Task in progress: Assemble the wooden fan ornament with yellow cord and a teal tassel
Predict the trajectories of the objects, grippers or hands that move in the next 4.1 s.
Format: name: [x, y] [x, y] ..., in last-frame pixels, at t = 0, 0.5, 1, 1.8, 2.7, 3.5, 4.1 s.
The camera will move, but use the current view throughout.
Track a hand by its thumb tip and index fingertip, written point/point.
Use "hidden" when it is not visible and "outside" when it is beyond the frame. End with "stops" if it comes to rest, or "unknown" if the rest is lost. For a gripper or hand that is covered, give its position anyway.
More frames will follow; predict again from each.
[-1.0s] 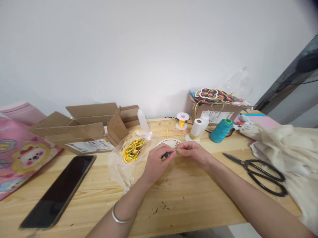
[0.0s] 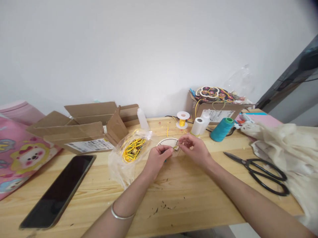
small teal tassel: [165, 155] [164, 159] [165, 153] [167, 156] [165, 152] [165, 163] [163, 164]
short thin yellow cord: [176, 147] [174, 147] [175, 153] [177, 153] [175, 149] stops
right hand: [181, 144]/[179, 142] [173, 150]/[175, 148] [174, 150]/[176, 151] [177, 153]/[179, 157] [176, 148]/[176, 151] [177, 148]/[177, 151] [176, 153]/[177, 150]

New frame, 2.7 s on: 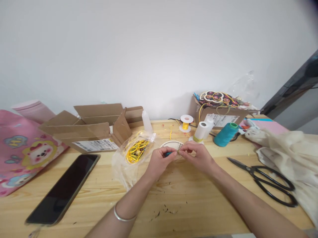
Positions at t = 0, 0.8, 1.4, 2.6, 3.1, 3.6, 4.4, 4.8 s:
small teal tassel: [168, 154] [168, 165] [166, 166] [169, 157] [170, 158] [171, 158] [173, 156] hidden
left hand: [177, 152]/[177, 152] [178, 153]/[180, 156] [176, 152]/[175, 155] [177, 156]/[180, 156] [180, 158]/[181, 157] [182, 160]/[181, 159] [180, 157]/[180, 155] [180, 155]/[179, 158]

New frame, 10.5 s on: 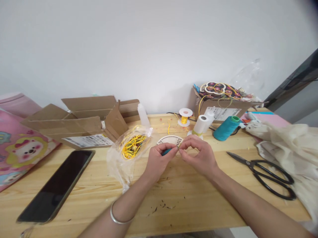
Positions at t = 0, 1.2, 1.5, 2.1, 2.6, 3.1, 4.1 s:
left hand: [178, 148]/[178, 149] [177, 149]/[177, 152] [178, 150]/[178, 153] [174, 148]/[169, 152] [176, 149]/[173, 153] [172, 147]/[169, 149] [174, 149]/[170, 151]
right hand: [182, 148]/[182, 152] [181, 150]/[176, 149] [181, 151]/[177, 153] [178, 152]/[177, 149] [179, 148]/[179, 151] [180, 146]/[180, 145] [180, 148]/[179, 150]

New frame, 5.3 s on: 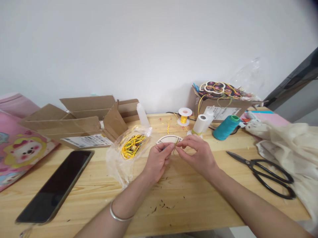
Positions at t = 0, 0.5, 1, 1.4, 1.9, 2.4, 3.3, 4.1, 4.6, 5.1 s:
left hand: [175, 145]/[175, 146] [175, 145]/[174, 146] [175, 145]/[174, 148] [173, 146]/[171, 148] [173, 146]/[170, 150] [175, 146]/[171, 150] [176, 145]/[175, 149] [174, 145]/[172, 150] [175, 145]/[173, 150] [176, 146]/[176, 148]

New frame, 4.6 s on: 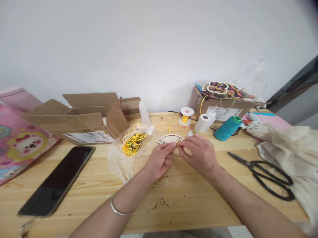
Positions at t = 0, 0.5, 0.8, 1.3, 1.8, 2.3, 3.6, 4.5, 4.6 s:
right hand: [180, 146]/[179, 148] [181, 144]/[181, 147] [185, 140]/[182, 139] [186, 141]/[184, 141] [184, 146]/[181, 147] [182, 146]/[181, 147] [182, 148]/[179, 146] stops

